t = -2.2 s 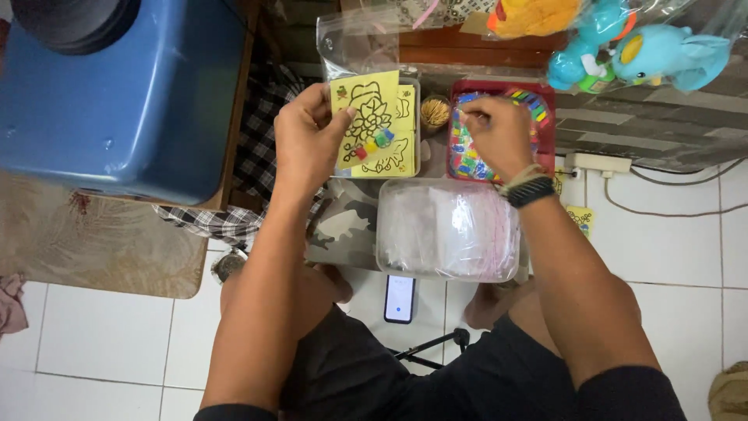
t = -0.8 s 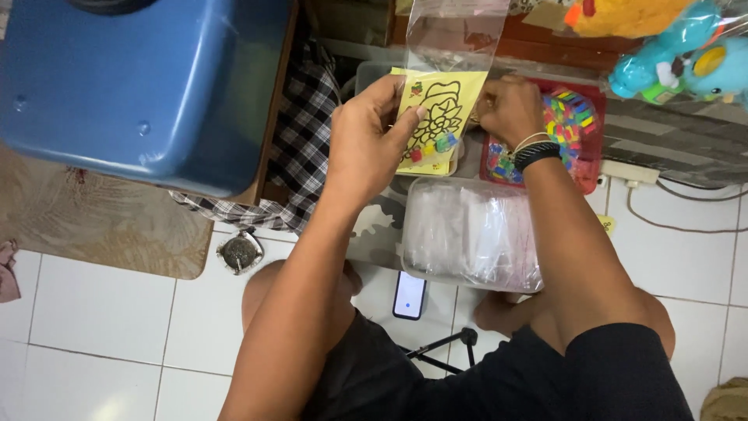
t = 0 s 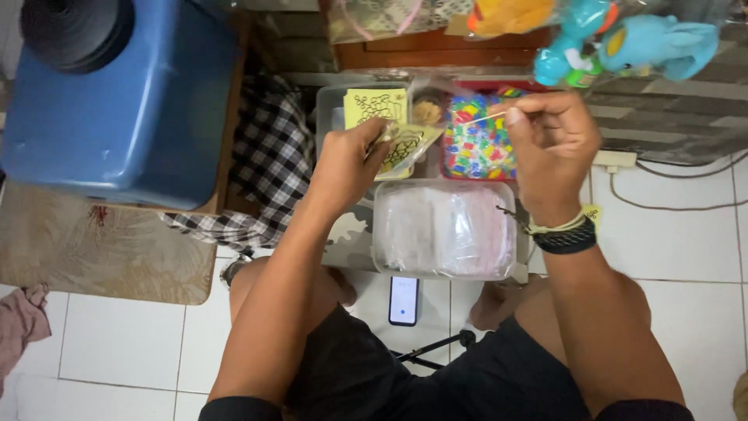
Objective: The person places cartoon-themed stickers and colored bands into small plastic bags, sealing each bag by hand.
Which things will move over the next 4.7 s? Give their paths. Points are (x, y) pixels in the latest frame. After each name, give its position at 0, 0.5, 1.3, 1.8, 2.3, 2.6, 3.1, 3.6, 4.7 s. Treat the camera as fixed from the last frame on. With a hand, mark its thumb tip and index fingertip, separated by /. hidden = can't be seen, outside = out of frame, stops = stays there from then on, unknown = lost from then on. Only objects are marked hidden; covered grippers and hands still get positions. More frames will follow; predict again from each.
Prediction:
clear bag with yellow flower card and colored bands: (403, 146) (443, 165) (424, 163) (432, 155) (437, 153) (431, 158) (425, 157) (415, 156) (437, 152)
wooden toothpick: (482, 118) (470, 143) hidden hidden hidden hidden hidden hidden hidden
left hand: (385, 148)/(385, 136) (422, 169)/(425, 153) (404, 163)/(408, 156) (418, 137)/(422, 135) (403, 136)/(404, 116) (403, 134)/(370, 73) (417, 143)/(423, 123) (410, 141)/(409, 120) (404, 142)/(401, 131)
right hand: (512, 114)/(526, 109) (482, 137)/(487, 133) (468, 134)/(487, 90) (464, 134)/(466, 137) (468, 126)/(462, 136) (471, 126)/(464, 135) (471, 120)/(477, 97) (448, 141)/(451, 122) (458, 138)/(464, 128)

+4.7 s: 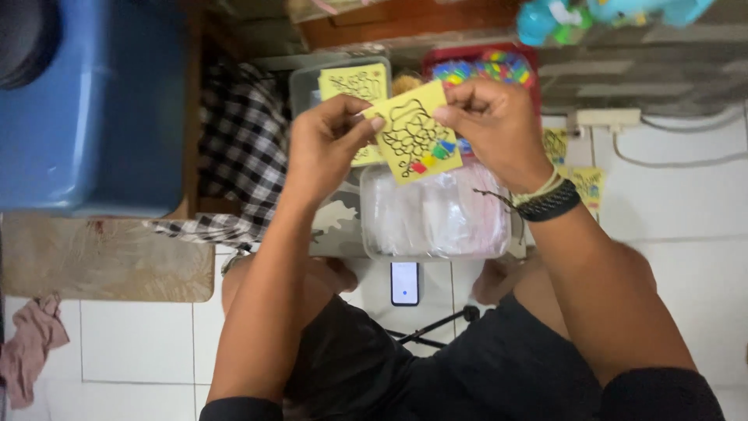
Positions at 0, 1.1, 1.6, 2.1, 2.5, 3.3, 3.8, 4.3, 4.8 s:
clear bag with yellow flower card and colored bands: (415, 132) (563, 208) (537, 163) (546, 150) (545, 164) stops
left hand: (380, 124)/(377, 112) (342, 141)/(342, 132) (252, 165)/(247, 161) unknown
right hand: (438, 115)/(444, 104) (575, 206)/(578, 204) (543, 168)/(549, 171) (542, 160)/(553, 150) (524, 166)/(540, 153) (499, 174)/(505, 162) (582, 137)/(580, 135) (479, 190)/(475, 177) (480, 163)/(473, 178)

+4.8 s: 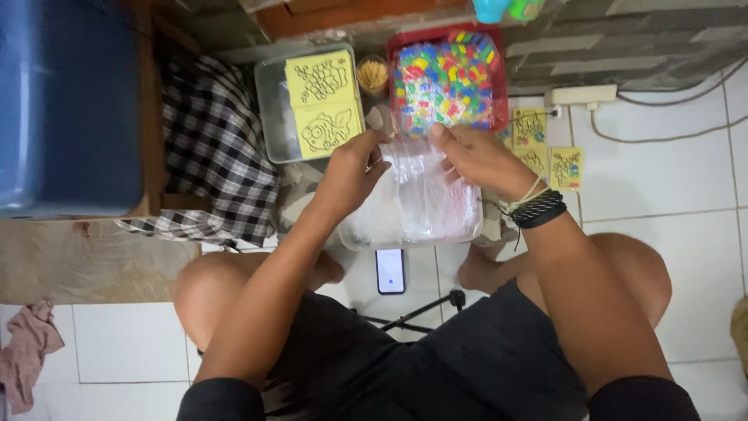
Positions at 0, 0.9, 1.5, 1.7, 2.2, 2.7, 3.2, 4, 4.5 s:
small clear plastic bag: (411, 154) (357, 135) (372, 131) (362, 133) (243, 88) (233, 88) (234, 88) (326, 116) (343, 133)
yellow fish card: (328, 129) (328, 129) (328, 129) (328, 129) (328, 129) (328, 129) (316, 132) (402, 69) (385, 100)
left hand: (384, 168)/(385, 142) (376, 180)/(356, 113) (366, 156)/(367, 144) (362, 154)/(361, 142) (243, 105)/(237, 100) (231, 108)/(223, 97) (230, 105)/(225, 95) (318, 140)/(313, 137) (338, 157)/(340, 149)
right hand: (435, 122)/(438, 143) (381, 134)/(382, 128) (392, 123)/(393, 95) (379, 143)/(378, 126) (356, 148)/(351, 136) (340, 138)/(338, 109) (346, 125)/(347, 109) (454, 50)/(461, 40) (423, 67)/(430, 60)

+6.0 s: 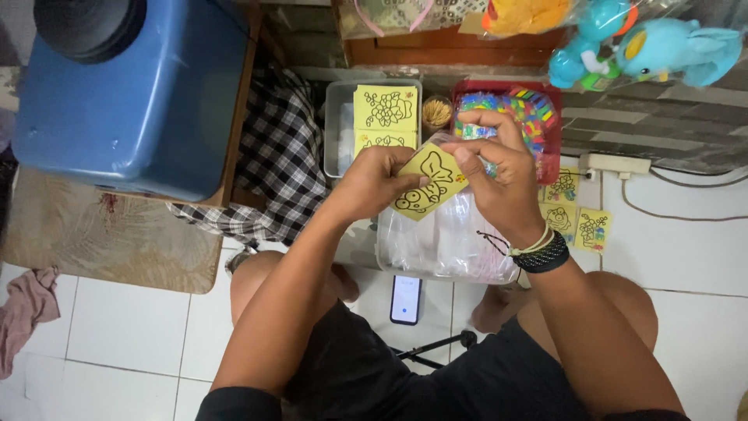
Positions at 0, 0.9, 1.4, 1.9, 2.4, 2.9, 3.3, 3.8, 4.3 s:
small clear plastic bag: (430, 175) (418, 183) (430, 168) (426, 154) (403, 134) (400, 125) (431, 157) (445, 165) (443, 164)
yellow fish card: (428, 181) (414, 192) (423, 181) (418, 167) (397, 153) (397, 146) (421, 167) (433, 175) (436, 173)
strip of colored bands: hidden hidden hidden hidden hidden (524, 125) (511, 109) (473, 154) (450, 169)
left hand: (421, 187)/(422, 181) (421, 177)/(426, 171) (419, 182)/(427, 143) (401, 174)/(408, 156) (380, 162)/(383, 138) (381, 157)/(381, 130) (405, 176)/(408, 161) (417, 184)/(417, 174) (424, 186)/(431, 164)
right hand: (459, 144)/(444, 147) (455, 151)/(434, 163) (454, 147)/(451, 143) (476, 142)/(474, 135) (498, 164)/(511, 154) (538, 126)/(543, 119) (536, 116)/(548, 104) (491, 151)/(485, 130) (473, 142)/(468, 139)

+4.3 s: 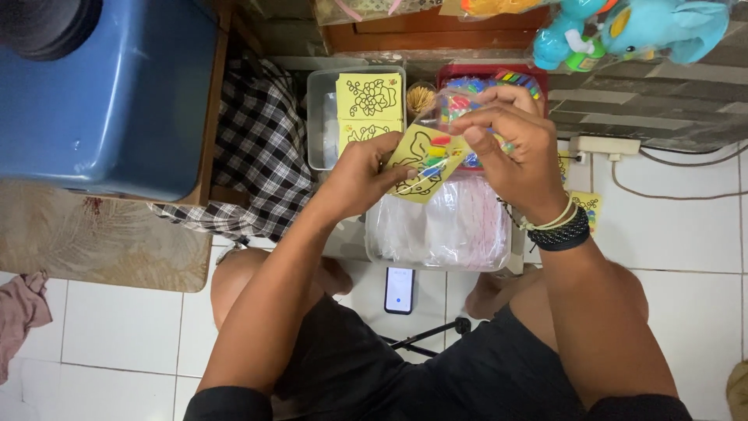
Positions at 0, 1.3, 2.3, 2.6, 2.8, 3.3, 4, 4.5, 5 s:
small clear plastic bag: (428, 153) (344, 80) (339, 80) (336, 79) (340, 79) (386, 111) (423, 167) (423, 181) (413, 162)
yellow fish card: (422, 163) (344, 92) (338, 93) (335, 90) (338, 92) (381, 120) (416, 170) (419, 187) (408, 170)
strip of colored bands: (435, 158) (354, 101) (345, 103) (343, 101) (345, 102) (386, 128) (416, 183) (423, 200) (416, 181)
wooden toothpick: hidden hidden hidden hidden (428, 76) (476, 88) (445, 163) (419, 195) (409, 179)
left hand: (411, 176)/(417, 154) (330, 108)/(328, 88) (325, 110)/(320, 89) (322, 109)/(317, 89) (322, 111)/(318, 92) (359, 140)/(352, 124) (393, 184)/(388, 175) (414, 190)/(413, 187) (401, 173)/(402, 170)
right hand: (456, 129)/(452, 126) (428, 94)/(424, 90) (427, 87)/(429, 82) (429, 78)/(432, 79) (447, 68)/(446, 70) (515, 86)/(513, 88) (456, 131)/(462, 135) (434, 154)/(440, 153) (439, 144)/(445, 139)

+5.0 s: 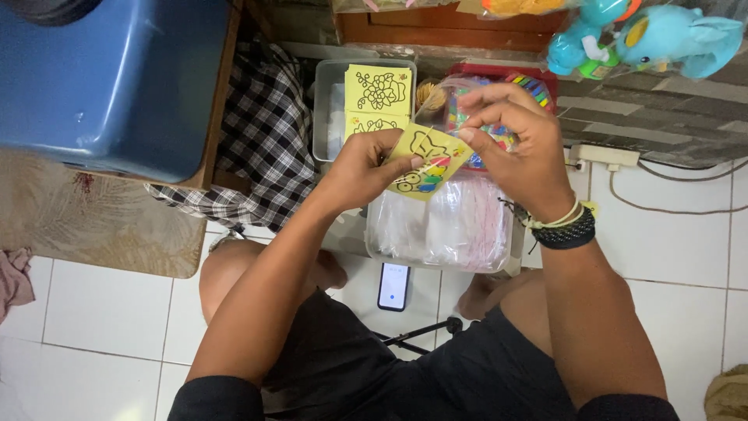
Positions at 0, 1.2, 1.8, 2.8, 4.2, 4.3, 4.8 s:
small clear plastic bag: (431, 154) (430, 131) (438, 138) (420, 143) (460, 132) (486, 124) (692, 157)
yellow fish card: (425, 163) (427, 148) (434, 150) (420, 144) (460, 132) (486, 124) (692, 157)
strip of colored bands: (432, 174) (437, 154) (441, 159) (426, 153) (475, 144) (502, 140) (715, 160)
left hand: (417, 165)/(418, 162) (400, 108)/(403, 88) (421, 136)/(426, 93) (399, 126)/(402, 116) (406, 125)/(405, 116) (400, 124)/(401, 113) (365, 107)/(366, 95)
right hand: (460, 138)/(466, 133) (465, 109)/(462, 116) (490, 94)/(478, 107) (445, 129)/(453, 122) (501, 119)/(505, 110) (533, 113)/(539, 104) (736, 153)/outside

